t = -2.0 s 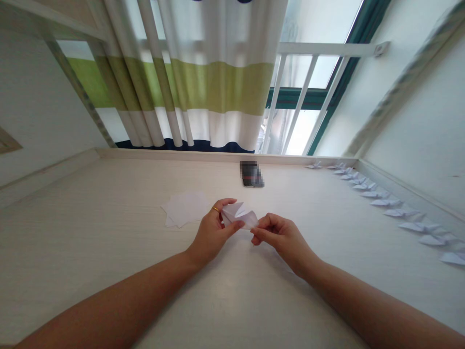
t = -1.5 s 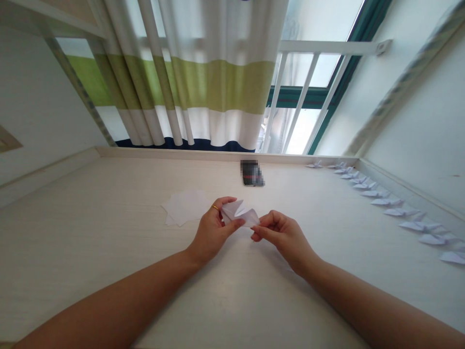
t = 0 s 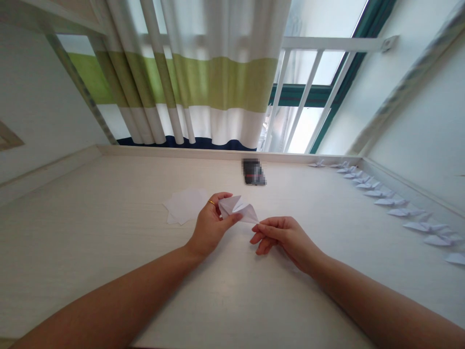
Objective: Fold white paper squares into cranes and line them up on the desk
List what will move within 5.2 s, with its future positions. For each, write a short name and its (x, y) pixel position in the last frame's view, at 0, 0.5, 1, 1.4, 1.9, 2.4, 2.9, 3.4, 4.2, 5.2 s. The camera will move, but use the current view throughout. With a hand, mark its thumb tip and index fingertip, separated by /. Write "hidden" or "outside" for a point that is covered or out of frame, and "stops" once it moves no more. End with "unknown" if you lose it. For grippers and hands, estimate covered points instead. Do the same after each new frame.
partly folded white paper: (238, 209) (241, 213) (244, 217) (246, 220) (245, 218) (243, 218) (242, 212) (240, 211) (243, 217) (247, 225)
left hand: (242, 213)/(231, 195) (245, 217)/(236, 198) (248, 224)/(241, 201) (250, 227)/(248, 206) (250, 222)/(247, 205) (250, 222)/(245, 206) (242, 211)/(234, 198) (244, 209)/(239, 200) (241, 208)/(235, 199) (252, 224)/(250, 214)
right hand: (255, 226)/(255, 233) (252, 226)/(256, 236) (254, 224)/(257, 223) (257, 224)/(260, 228) (257, 225)/(259, 229) (259, 226)/(259, 231) (248, 228)/(247, 209) (248, 231)/(243, 213) (252, 217)/(255, 223) (263, 224)/(251, 222)

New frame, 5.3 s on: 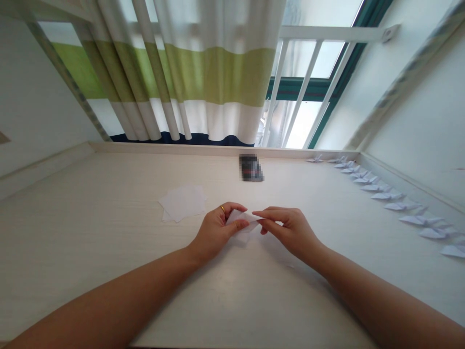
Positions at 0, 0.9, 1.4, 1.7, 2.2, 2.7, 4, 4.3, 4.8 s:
partly folded white paper: (245, 221) (242, 220) (244, 220) (241, 231) (244, 231) (246, 229) (245, 226) stops
left hand: (248, 221)/(247, 211) (248, 219)/(242, 212) (248, 220)/(241, 210) (252, 225)/(245, 212) (247, 219)/(244, 210) (247, 223)/(244, 210) (234, 229)/(234, 233) (232, 227)/(232, 234) (237, 227)/(231, 236)
right hand: (260, 218)/(248, 217) (256, 215)/(253, 225) (263, 206)/(259, 213) (251, 223)/(252, 230) (252, 222)/(255, 228) (255, 220)/(255, 224) (247, 246)/(259, 219) (247, 245)/(263, 218) (248, 240)/(267, 219)

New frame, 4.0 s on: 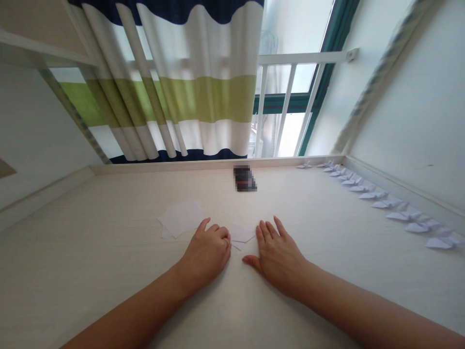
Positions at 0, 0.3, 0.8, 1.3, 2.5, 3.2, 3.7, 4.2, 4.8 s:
left hand: (230, 240)/(231, 243) (228, 238)/(229, 245) (233, 238)/(228, 247) (236, 236)/(231, 226) (234, 235)/(241, 233) (235, 239)/(245, 239) (238, 238)/(246, 239) (234, 237)/(243, 240) (238, 238)/(240, 238)
right hand: (244, 255)/(254, 228) (244, 254)/(258, 226) (244, 250)/(262, 227) (246, 230)/(243, 226) (252, 228)/(246, 234) (249, 246)/(246, 251) (246, 237)/(244, 245) (245, 233)/(245, 240) (245, 234)/(246, 240)

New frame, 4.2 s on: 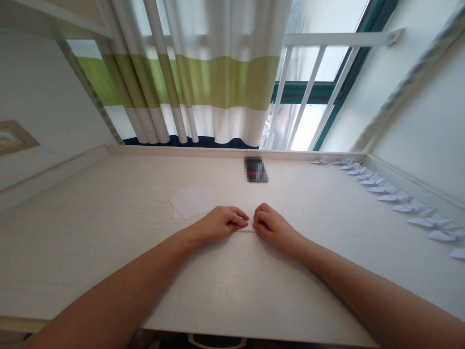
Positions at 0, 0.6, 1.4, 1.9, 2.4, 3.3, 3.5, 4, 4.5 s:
left hand: (245, 225)/(253, 229) (249, 227)/(250, 226) (249, 229)/(248, 226) (248, 229)/(248, 227) (249, 229)/(248, 227) (251, 231)/(247, 226) (245, 231)/(249, 226) (241, 230)/(250, 224) (237, 210)/(237, 210)
right hand: (255, 222)/(255, 229) (255, 224)/(256, 230) (256, 223)/(257, 227) (256, 223)/(254, 227) (255, 224)/(254, 226) (254, 227)/(253, 227) (257, 227)/(254, 228) (260, 228)/(251, 222) (261, 231)/(257, 225)

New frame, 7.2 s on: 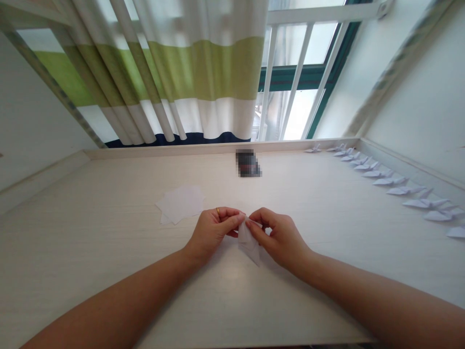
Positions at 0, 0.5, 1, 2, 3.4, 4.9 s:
partly folded white paper: (248, 239) (249, 240) (247, 224) (250, 229) (248, 222) (242, 221)
left hand: (245, 216)/(245, 217) (245, 215)/(246, 216) (243, 211)/(243, 213) (235, 200)/(244, 213) (237, 206)/(229, 200) (234, 206)/(224, 201)
right hand: (249, 222)/(249, 229) (250, 221)/(250, 229) (241, 225)/(248, 218) (242, 230)/(247, 220) (251, 216)/(244, 212) (250, 218)/(245, 221)

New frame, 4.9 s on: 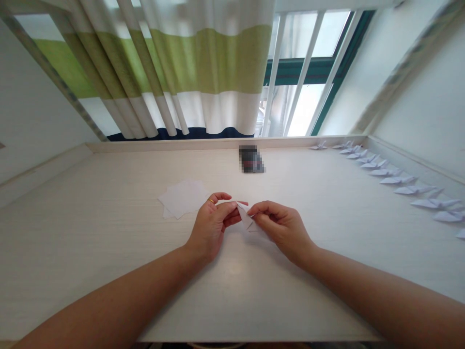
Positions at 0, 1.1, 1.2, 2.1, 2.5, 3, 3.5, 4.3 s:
partly folded white paper: (246, 217) (247, 225) (247, 226) (247, 225) (248, 226) (256, 228) (257, 229) (250, 229)
left hand: (238, 202)/(228, 196) (241, 202)/(231, 193) (241, 203)/(228, 192) (247, 209)/(233, 194) (246, 207)/(234, 194) (248, 214)/(246, 211) (248, 226)/(251, 229) (246, 238)/(242, 235)
right hand: (255, 214)/(248, 216) (246, 214)/(245, 223) (247, 214)/(245, 222) (248, 216)/(245, 226) (251, 214)/(248, 226) (256, 219)/(259, 231) (259, 214)/(258, 221) (256, 240)/(250, 223)

